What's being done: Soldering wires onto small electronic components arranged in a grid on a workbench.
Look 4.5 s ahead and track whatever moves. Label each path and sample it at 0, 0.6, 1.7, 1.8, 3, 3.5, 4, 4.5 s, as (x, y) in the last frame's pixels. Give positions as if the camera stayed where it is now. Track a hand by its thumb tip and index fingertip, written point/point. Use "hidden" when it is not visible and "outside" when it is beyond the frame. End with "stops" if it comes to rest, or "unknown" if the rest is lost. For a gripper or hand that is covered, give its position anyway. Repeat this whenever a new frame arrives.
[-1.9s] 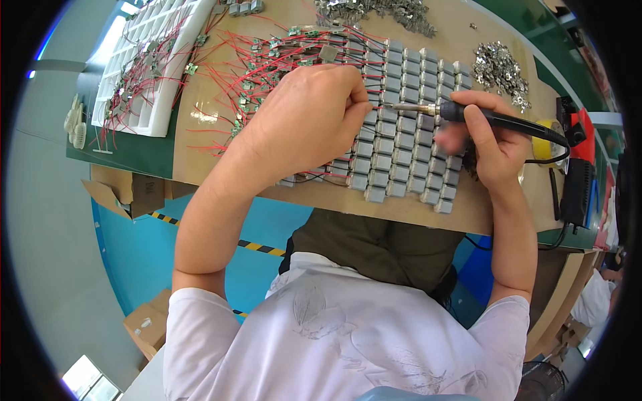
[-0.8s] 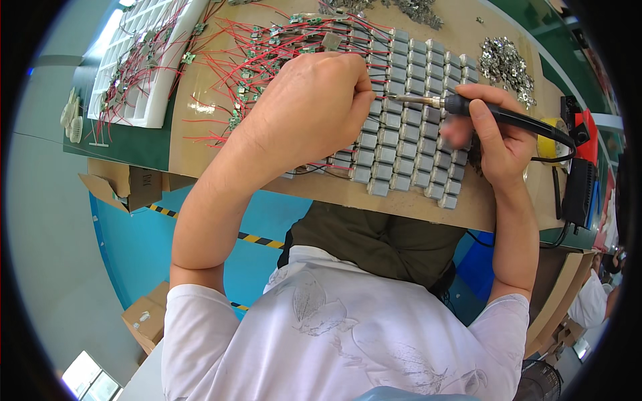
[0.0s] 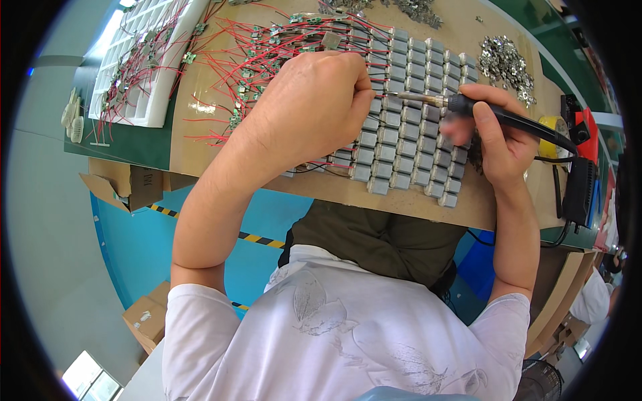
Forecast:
left hand: (364, 92)/(354, 88) (364, 92)/(354, 88) (366, 110)/(358, 96) (365, 111)/(356, 97) (360, 100)/(352, 93) (361, 101)/(351, 93) unknown

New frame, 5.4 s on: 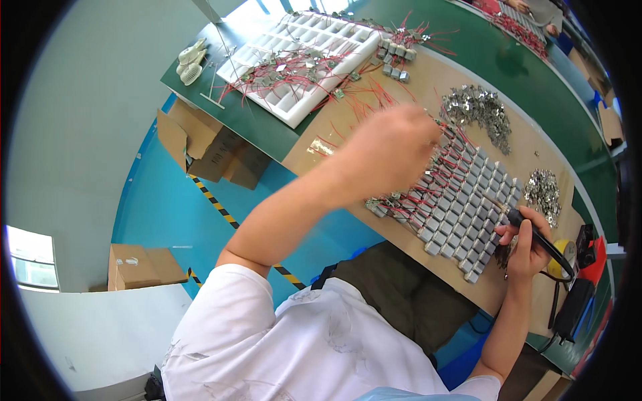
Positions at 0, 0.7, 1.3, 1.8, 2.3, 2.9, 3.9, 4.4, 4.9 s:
black soldering iron: (522, 223) (522, 218) (529, 213) (528, 213) (524, 213) (518, 215) (508, 222) stops
small circuit board with red and black wires: hidden (309, 76) (464, 213) (471, 233) (468, 238) (460, 218) (440, 192) (445, 196) (445, 196)
left hand: (426, 148)/(427, 136) (308, 66)/(307, 60) (469, 201)/(465, 190) (482, 216)/(479, 210) (482, 228)/(483, 221) (477, 210)/(476, 206) (437, 189)/(433, 184) stops
right hand: (524, 221)/(523, 208) (523, 217)/(522, 202) (499, 228)/(516, 208) (497, 226)/(514, 208) (493, 226)/(509, 210) (486, 229)/(503, 213) (506, 219)/(503, 206) stops

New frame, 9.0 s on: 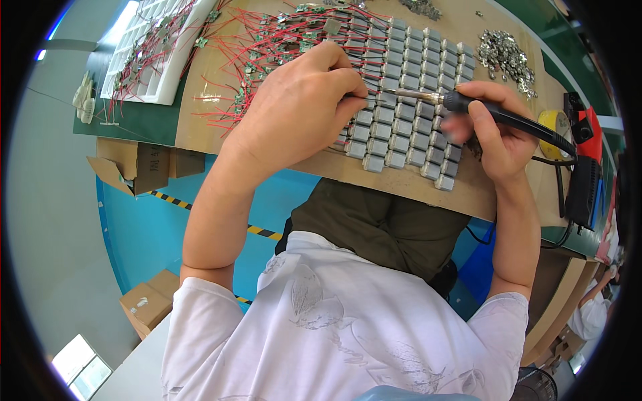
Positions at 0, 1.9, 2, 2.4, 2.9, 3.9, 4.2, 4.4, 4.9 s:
small circuit board with red and black wires: (363, 97) hidden (344, 104) stops

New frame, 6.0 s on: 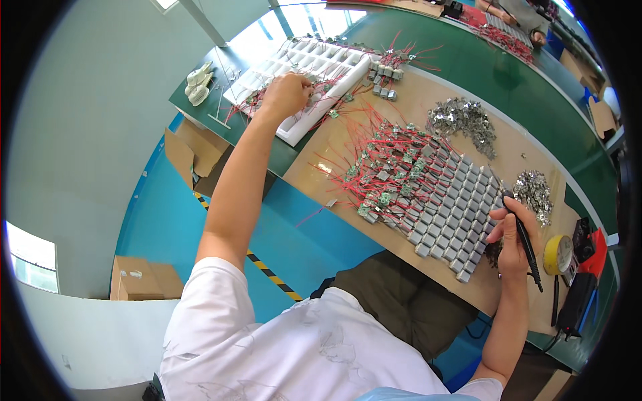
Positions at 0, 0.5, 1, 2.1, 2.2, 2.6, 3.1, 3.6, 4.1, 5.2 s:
black soldering iron: (514, 213) (514, 217) (511, 215) (507, 220) (507, 220) (503, 220) (504, 219) (494, 226) (499, 228) (491, 229)
small circuit board with red and black wires: (309, 92) (295, 74) (453, 213) (460, 260) (460, 259) (446, 247) (454, 248) (423, 214) (402, 203) (408, 207)
left hand: (309, 90)/(306, 85) (299, 52)/(297, 53) (440, 206)/(454, 205) (468, 248)/(473, 251) (468, 248)/(472, 252) (460, 240)/(464, 233) (464, 234)/(469, 236) (446, 213)/(447, 212) (418, 207)/(417, 201) (418, 206)/(416, 201)
right hand: (510, 216)/(508, 198) (508, 219)/(506, 202) (497, 220)/(499, 207) (482, 237)/(496, 214) (482, 237)/(496, 214) (475, 235)/(490, 214) (478, 235)/(494, 211) (473, 237)/(480, 220) (495, 225)/(490, 211) (490, 226)/(485, 215)

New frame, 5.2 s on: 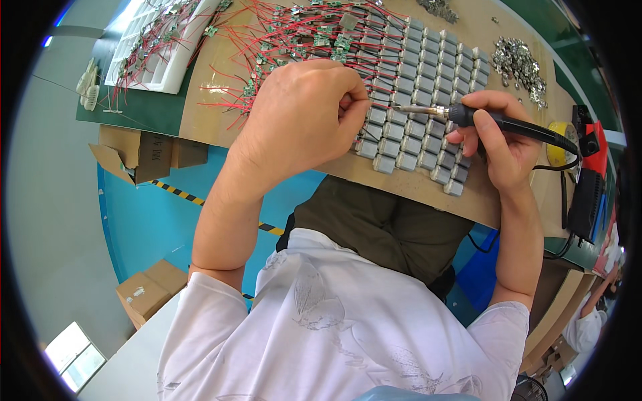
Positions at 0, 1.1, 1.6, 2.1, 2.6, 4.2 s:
small circuit board with red and black wires: (344, 108) hidden (344, 108) (344, 107) (349, 104) (357, 113)
right hand: (477, 113)/(467, 98) (477, 116)/(467, 99) (481, 116)/(470, 99) (481, 116)/(472, 100) (481, 117)/(473, 101) (475, 126)/(466, 111)

